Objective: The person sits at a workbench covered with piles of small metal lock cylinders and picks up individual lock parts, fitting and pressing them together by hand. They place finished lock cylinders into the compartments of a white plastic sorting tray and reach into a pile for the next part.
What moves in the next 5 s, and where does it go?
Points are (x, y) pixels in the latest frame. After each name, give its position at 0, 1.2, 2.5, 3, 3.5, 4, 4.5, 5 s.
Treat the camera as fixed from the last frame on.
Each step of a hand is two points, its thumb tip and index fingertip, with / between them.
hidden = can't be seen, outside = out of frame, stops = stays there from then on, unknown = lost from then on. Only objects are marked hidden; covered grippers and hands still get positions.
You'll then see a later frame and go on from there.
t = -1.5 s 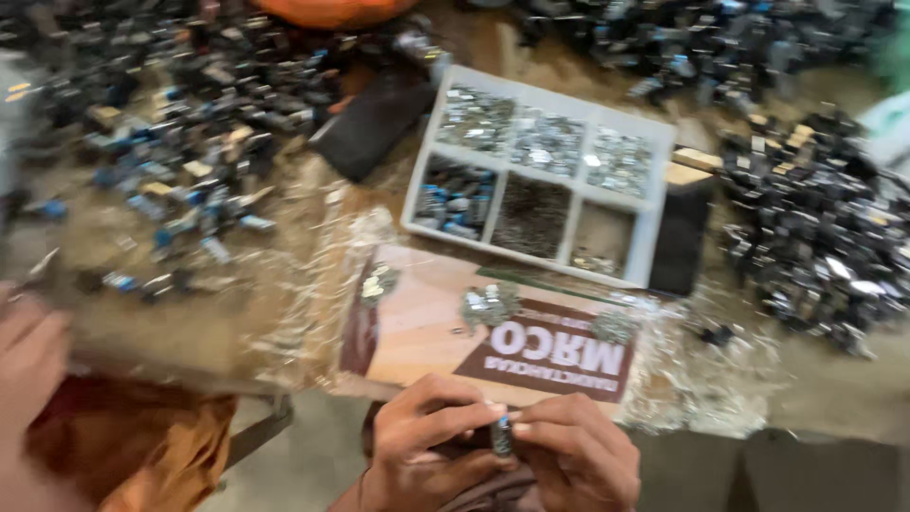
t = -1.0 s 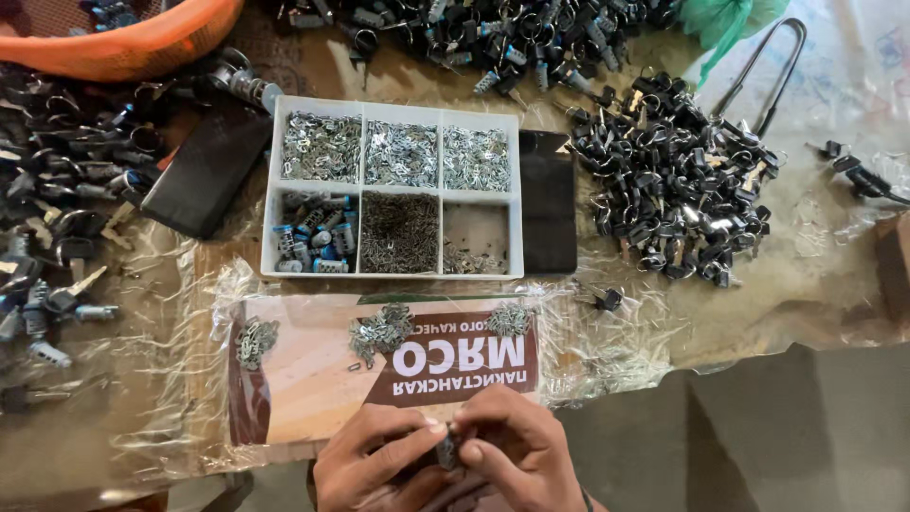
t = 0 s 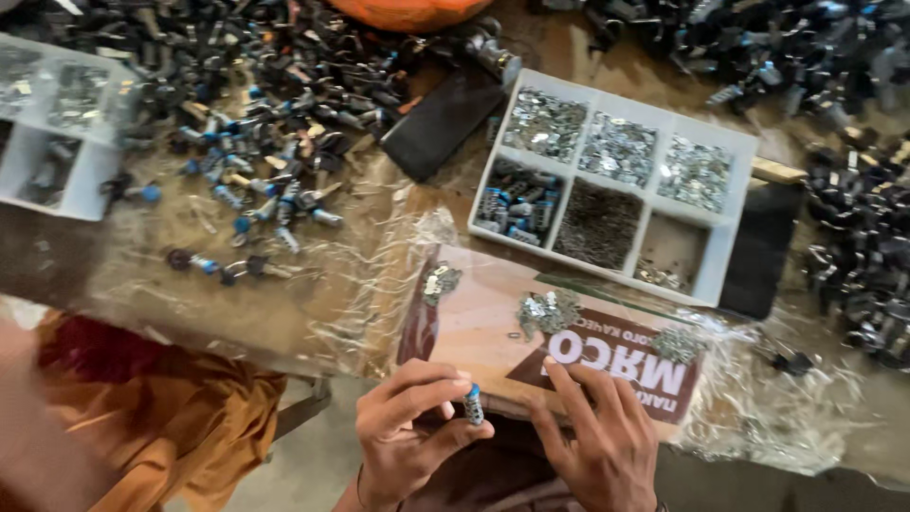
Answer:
silver lock cylinder with blue cap: (473, 405) (567, 441) (571, 446) (499, 408) (489, 398) (532, 431) (568, 447) (574, 452)
left hand: (487, 426)/(464, 384) (568, 463)/(559, 414) (573, 463)/(574, 427) (512, 434)/(494, 389) (500, 423)/(481, 377) (543, 461)/(529, 409) (568, 465)/(562, 422) (574, 466)/(568, 426)
right hand: (530, 397)/(549, 360) (575, 445)/(596, 432) (575, 452)/(579, 430) (530, 394)/(548, 365) (557, 429)/(567, 402) (573, 438)/(590, 430) (607, 465)/(615, 461) (575, 464)/(579, 451)

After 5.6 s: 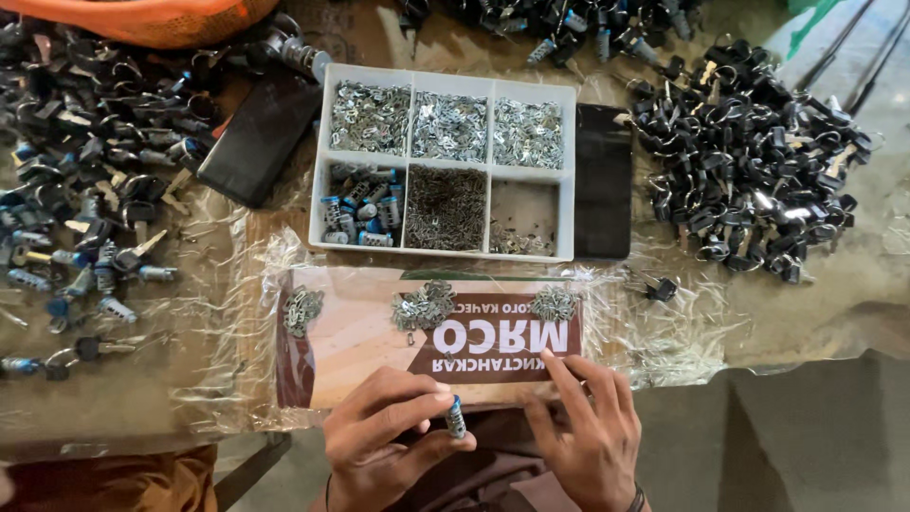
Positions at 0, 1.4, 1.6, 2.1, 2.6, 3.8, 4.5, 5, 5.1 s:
silver lock cylinder with blue cap: (455, 417) (485, 437) (486, 434) (425, 423) (474, 435) (506, 414) (444, 384) (464, 392) (468, 394)
black-headed keys on a ring: (660, 290) (660, 290) (660, 290) (660, 290) (660, 290) (660, 290) (668, 320) (539, 399) (522, 397)
left hand: (474, 443)/(445, 397) (490, 452)/(472, 411) (488, 457)/(476, 415) (443, 447)/(412, 406) (488, 460)/(462, 414) (494, 428)/(501, 400) (450, 393)/(454, 377) (453, 380)/(457, 365) (456, 378)/(460, 362)
right hand: (526, 390)/(548, 350) (513, 442)/(521, 432) (503, 444)/(512, 432) (452, 411)/(463, 364) (518, 424)/(523, 414) (545, 409)/(547, 387) (651, 317)/(675, 299) (545, 408)/(568, 401) (532, 405)/(555, 399)

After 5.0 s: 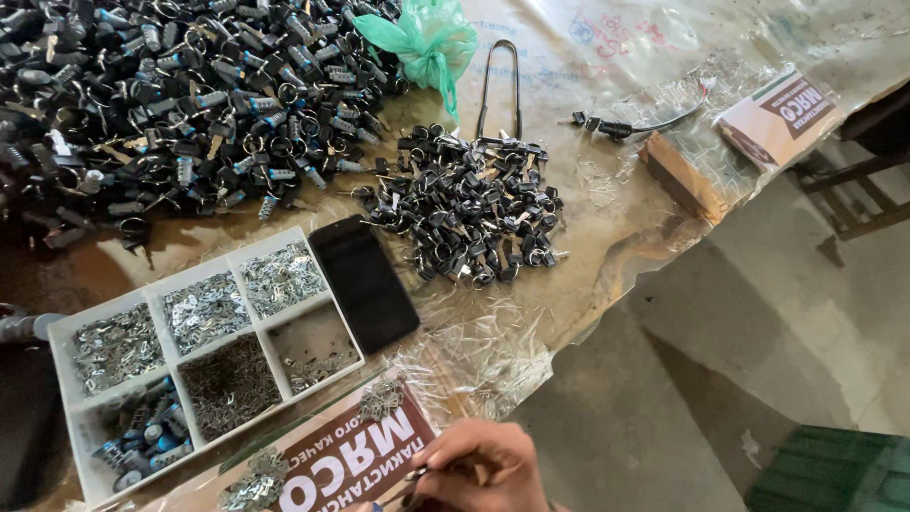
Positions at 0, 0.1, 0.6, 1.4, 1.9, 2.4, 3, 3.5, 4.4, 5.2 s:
silver lock cylinder with blue cap: outside outside (396, 509) outside outside hidden hidden hidden hidden hidden
black-headed keys on a ring: (417, 481) (402, 489) (411, 491) (365, 505) outside hidden hidden hidden hidden hidden
black-headed keys on a ring: hidden hidden hidden hidden hidden hidden hidden (420, 253) (384, 470) (474, 337)
left hand: (373, 505)/(366, 488) (374, 500)/(367, 483) outside outside outside/(342, 503) outside/(248, 489) (259, 475)/(286, 452) (317, 490)/(287, 447) outside/(341, 485) (118, 456)/(94, 424)
right hand: (425, 485)/(438, 465) (414, 490)/(427, 471) (419, 496)/(429, 483) (394, 468)/(399, 433) outside (307, 279)/(293, 239) (375, 182)/(374, 153) (390, 247)/(390, 239) (420, 458)/(410, 428) (461, 339)/(460, 322)

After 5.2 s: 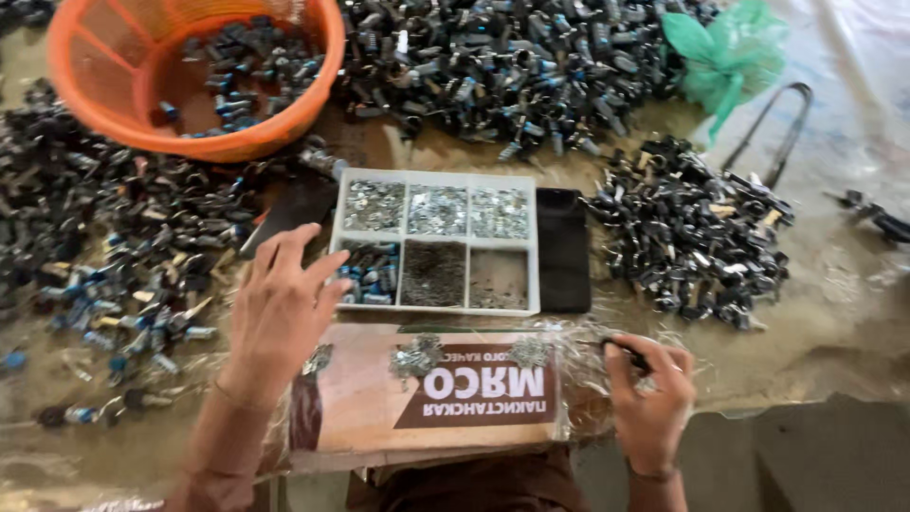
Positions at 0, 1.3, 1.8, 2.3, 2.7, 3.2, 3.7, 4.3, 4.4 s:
black-headed keys on a ring: (631, 357) (609, 342) stops
silver lock cylinder with blue cap: hidden (467, 389) (422, 272) (417, 274) (419, 278) (426, 283) (408, 270) stops
left hand: (341, 288)/(339, 258) (468, 402)/(465, 358) (417, 293)/(416, 246) (422, 294)/(409, 251) (426, 299)/(412, 257) (430, 298)/(422, 263) (419, 287)/(401, 248) stops
right hand: (612, 352)/(620, 337) (483, 394)/(484, 379) (435, 260)/(433, 253) (453, 277)/(450, 265) (455, 282)/(456, 267) (453, 275)/(459, 257) (445, 251)/(447, 241) (438, 270)/(437, 270) (438, 273)/(438, 269)

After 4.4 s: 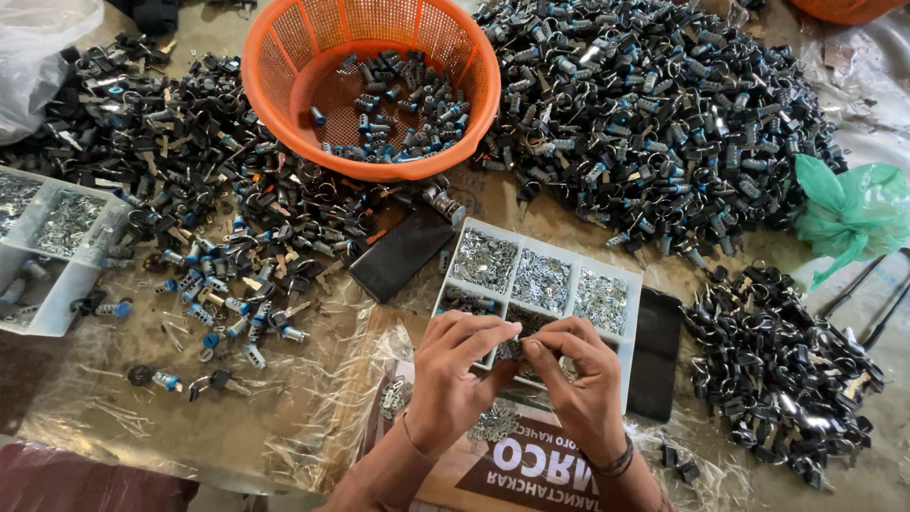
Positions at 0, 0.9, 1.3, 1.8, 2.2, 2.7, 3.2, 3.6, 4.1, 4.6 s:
right hand: (529, 347)/(529, 343) (537, 330)/(542, 323) (533, 353)/(530, 350) (529, 356)/(528, 350) (540, 348)/(536, 351) (534, 357)/(533, 347) (534, 361)/(533, 351) (530, 362)/(530, 350) (539, 343)/(547, 330) (538, 330)/(547, 320)

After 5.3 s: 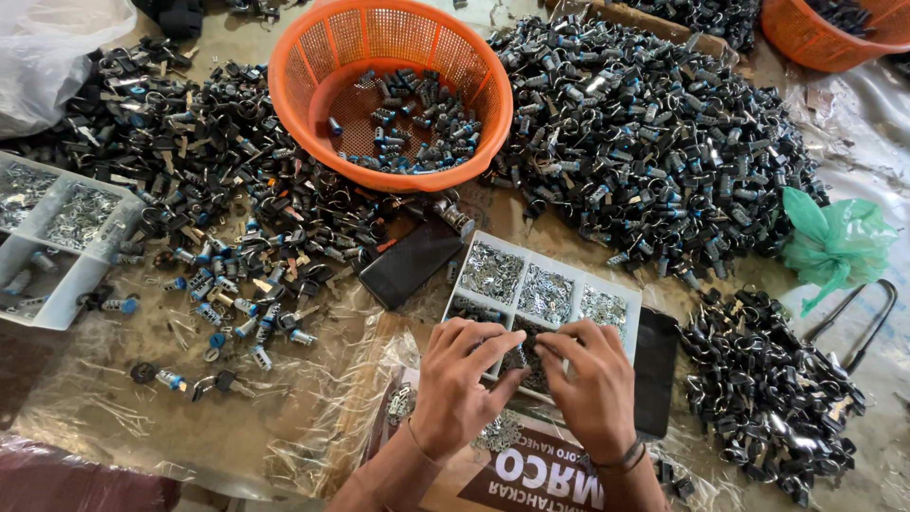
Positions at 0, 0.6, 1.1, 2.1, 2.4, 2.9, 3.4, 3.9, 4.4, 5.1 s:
silver lock cylinder with blue cap: (518, 356) (521, 362) (522, 366) (525, 366) (523, 367) (519, 362) (516, 362) (509, 384) outside (340, 498)
left hand: (521, 371)/(520, 333) (522, 377)/(522, 339) (531, 379)/(524, 344) (526, 382)/(530, 342) (525, 382)/(532, 342) (527, 380)/(520, 339) (530, 376)/(527, 344) (514, 402)/(507, 359) outside outside/(329, 478)
right hand: (540, 347)/(544, 335) (542, 363)/(539, 356) (540, 359)/(533, 359) (541, 363)/(535, 358) (535, 367)/(532, 358) (557, 346)/(564, 340) (540, 348)/(536, 328) outside/(530, 497) outside (390, 484)/(420, 411)

